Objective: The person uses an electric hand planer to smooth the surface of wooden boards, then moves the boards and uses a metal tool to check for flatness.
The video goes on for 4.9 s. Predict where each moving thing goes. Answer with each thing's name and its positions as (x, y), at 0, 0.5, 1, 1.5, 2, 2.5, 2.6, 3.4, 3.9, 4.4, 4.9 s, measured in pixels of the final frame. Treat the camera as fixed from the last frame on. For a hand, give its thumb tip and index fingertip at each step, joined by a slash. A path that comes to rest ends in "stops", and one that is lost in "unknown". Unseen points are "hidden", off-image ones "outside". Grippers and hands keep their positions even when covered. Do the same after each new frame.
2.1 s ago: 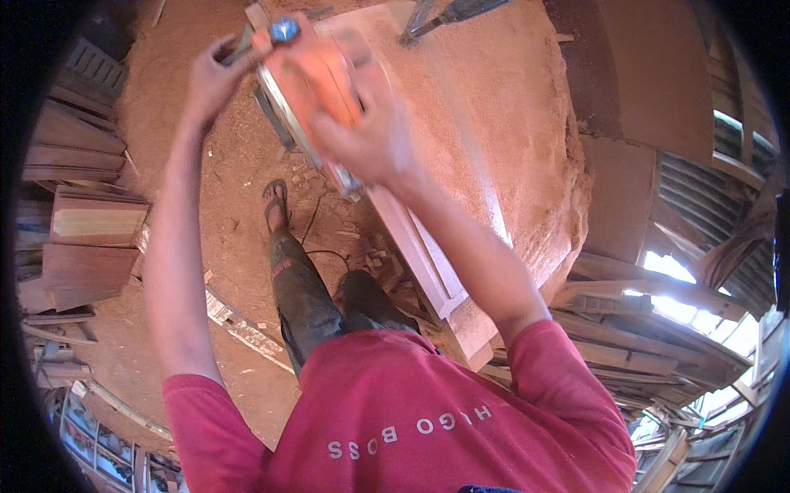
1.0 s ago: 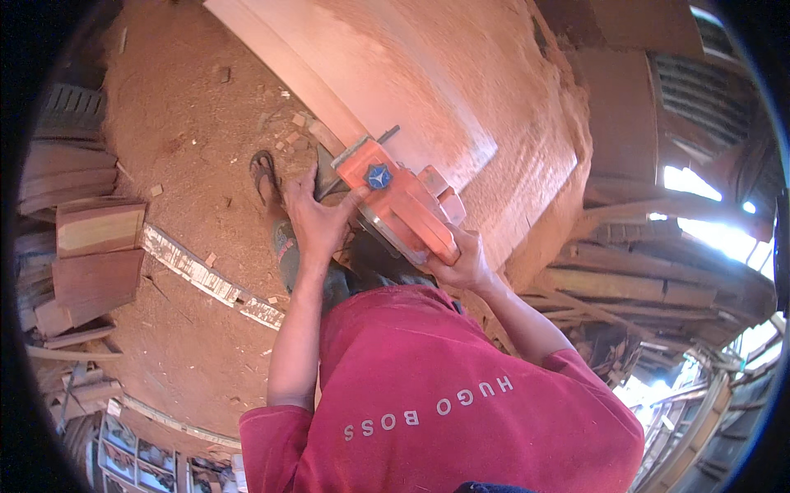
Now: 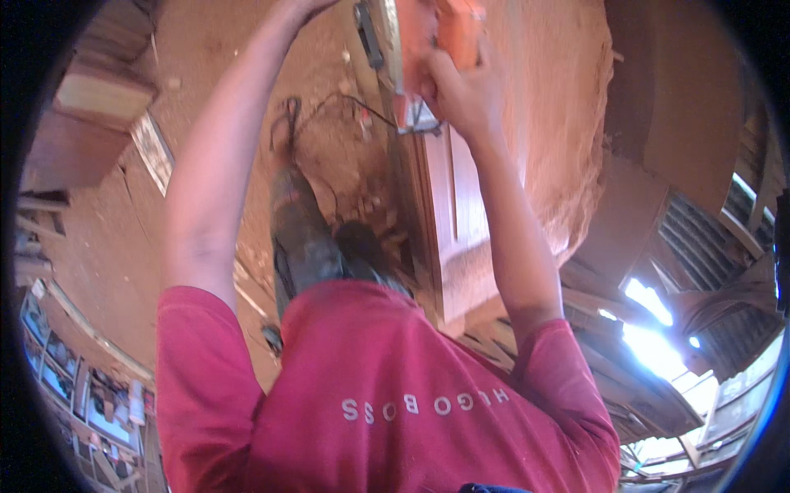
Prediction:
orange electric hand planer: (430, 43) (450, 268) (435, 92) outside (452, 247) (449, 228) (446, 193) outside (447, 228) (449, 244) (429, 44)
left hand: outside (432, 256)/(393, 200) (397, 60)/(346, 6) outside (426, 225)/(390, 172) (423, 204)/(383, 151) (418, 166)/(376, 115) outside (418, 196)/(387, 150) (430, 227)/(390, 172) (392, 15)/outside
right hand: (434, 65)/(443, 64) (451, 316)/(456, 304) (440, 163)/(448, 134) outside (450, 296)/(459, 284) (449, 283)/(456, 269) (448, 257)/(455, 241) outside (449, 279)/(458, 266) (451, 298)/(455, 288) (437, 113)/(442, 97)

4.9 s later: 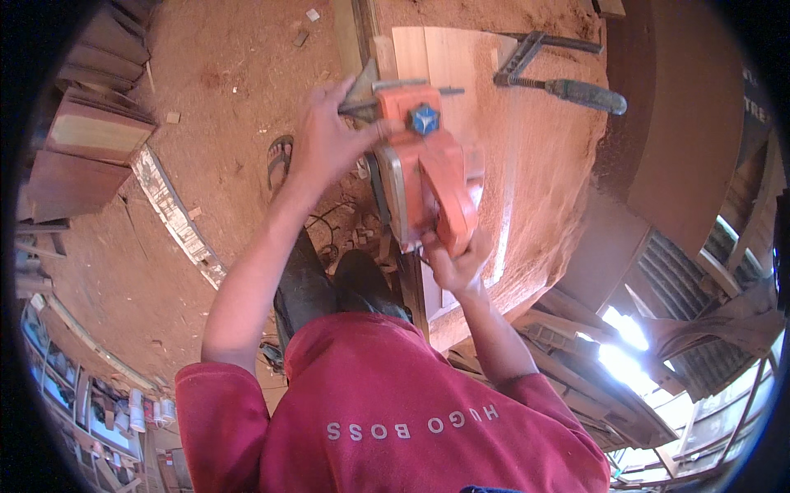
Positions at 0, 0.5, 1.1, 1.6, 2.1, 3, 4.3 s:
orange electric hand planer: (426, 166) (387, 81) (373, 337) (429, 345) (431, 322) (380, 287) (427, 271)
left hand: (392, 129)/(349, 82) outside (334, 315)/(309, 289) (415, 329)/(393, 298) (413, 307)/(384, 268) (333, 244)/(301, 200) (404, 244)/(374, 198)
right hand: (429, 238)/(434, 221) (403, 83)/(415, 64) (383, 380)/(389, 366) (429, 375)/(439, 361) (432, 357)/(438, 346) (385, 351)/(396, 322) (428, 320)/(437, 304)

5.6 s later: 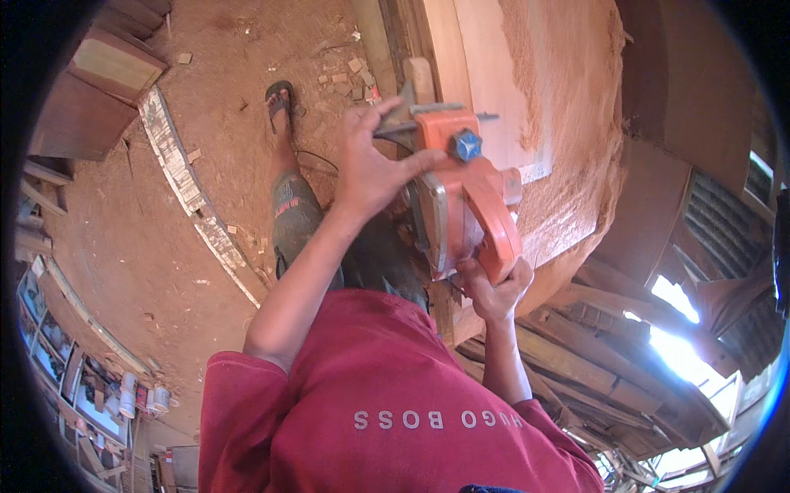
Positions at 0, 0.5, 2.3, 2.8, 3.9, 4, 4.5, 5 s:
orange electric hand planer: (464, 197) (462, 109) outside outside outside outside (468, 154) outside
left hand: (436, 159)/(395, 105) (436, 78)/(392, 32) outside unknown
right hand: (466, 263)/(476, 250) (472, 194)/(480, 184) (452, 9)/outside outside outside outside (476, 244)/(478, 229) outside

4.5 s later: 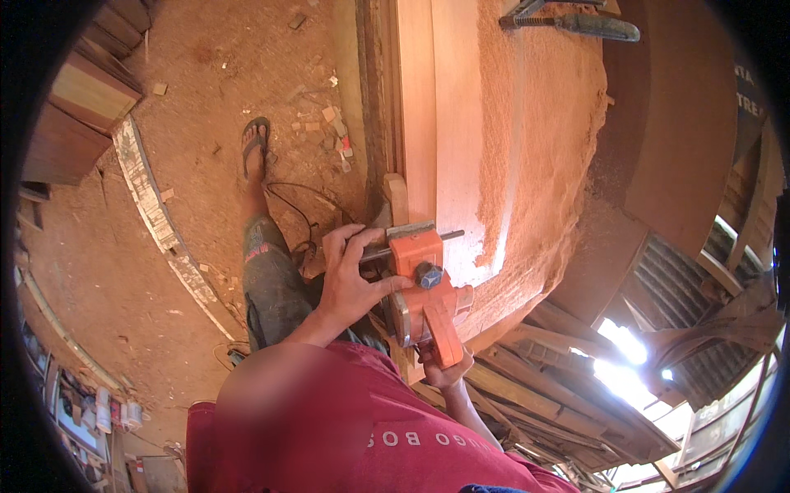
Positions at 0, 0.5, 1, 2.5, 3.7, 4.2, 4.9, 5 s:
orange electric hand planer: (426, 291) (430, 77) (434, 111) (341, 141) (428, 304) (427, 107) (438, 120) (431, 226)
left hand: (406, 279)/(376, 226) (392, 36)/outside (399, 15)/outside (297, 57)/(256, 18) (410, 285)/(371, 232) (395, 64)/(348, 17) (400, 63)/(364, 8) (401, 191)/(365, 129)
right hand: (425, 350)/(428, 338) (430, 157)/(437, 130) (435, 133)/(445, 118) (360, 130)/(355, 142) (427, 347)/(432, 340) (430, 194)/(435, 172) (432, 182)/(448, 165) (427, 291)/(437, 278)

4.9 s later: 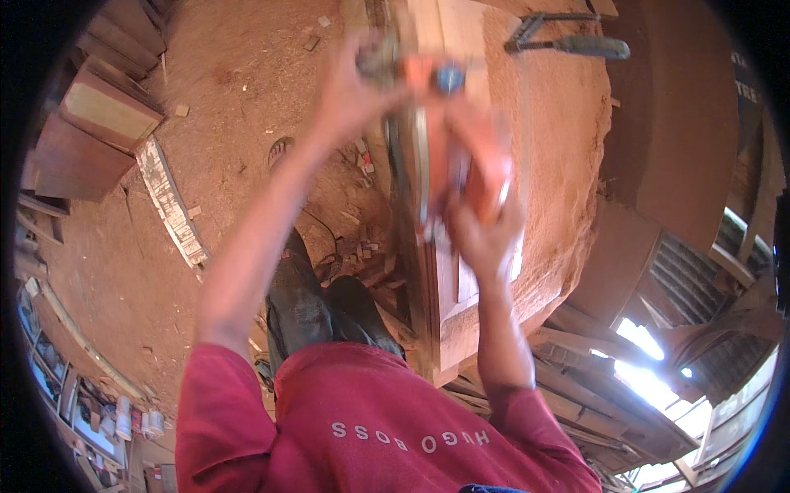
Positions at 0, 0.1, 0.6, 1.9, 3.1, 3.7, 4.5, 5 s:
orange electric hand planer: (454, 142) (454, 234) (446, 222) (449, 280) (438, 12) (452, 271) (433, 40) (439, 71)
left hand: (417, 92)/(380, 40) (425, 205)/(390, 152) (427, 201)/(380, 142) (431, 268)/(397, 219) outside (427, 257)/(403, 207) (400, 13)/outside (406, 43)/(377, 9)
right hand: (453, 197)/(465, 181) (453, 293)/(461, 281) (446, 294)/(456, 282) (448, 341)/(455, 333) (459, 16)/(460, 25) (462, 333)/(468, 314) (458, 99)/(466, 90) (449, 139)/(465, 95)

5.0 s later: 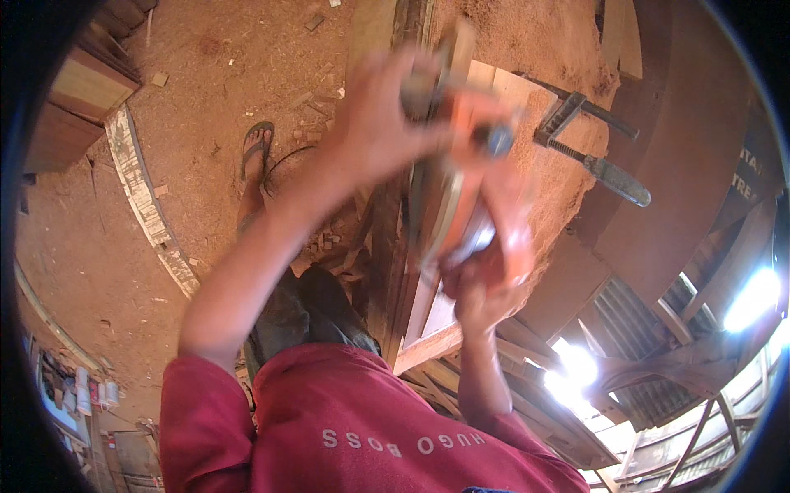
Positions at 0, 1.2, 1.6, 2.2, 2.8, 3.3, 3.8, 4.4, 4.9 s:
orange electric hand planer: (475, 185) (496, 157) (452, 361) (458, 364) (482, 341) stops
metal F-clamp with dark handle: (584, 143) (584, 143) (584, 143) (584, 143) (584, 143) (584, 143) (584, 143) (600, 136) (614, 148)
left hand: (451, 135)/(430, 71) (444, 59)/outside (301, 261)/(288, 229) (206, 275)/(196, 262) (211, 279)/(200, 262) (125, 212)/(129, 209) (80, 213)/(96, 219) (84, 182)/(91, 199) outside
right hand: (462, 256)/(490, 217) (488, 286)/(491, 216) (451, 405)/(453, 392) (466, 368)/(460, 364) (472, 358)/(476, 362) (400, 315)/(393, 302) (433, 306)/(424, 303) (603, 131)/(579, 132) (615, 132)/(601, 134)

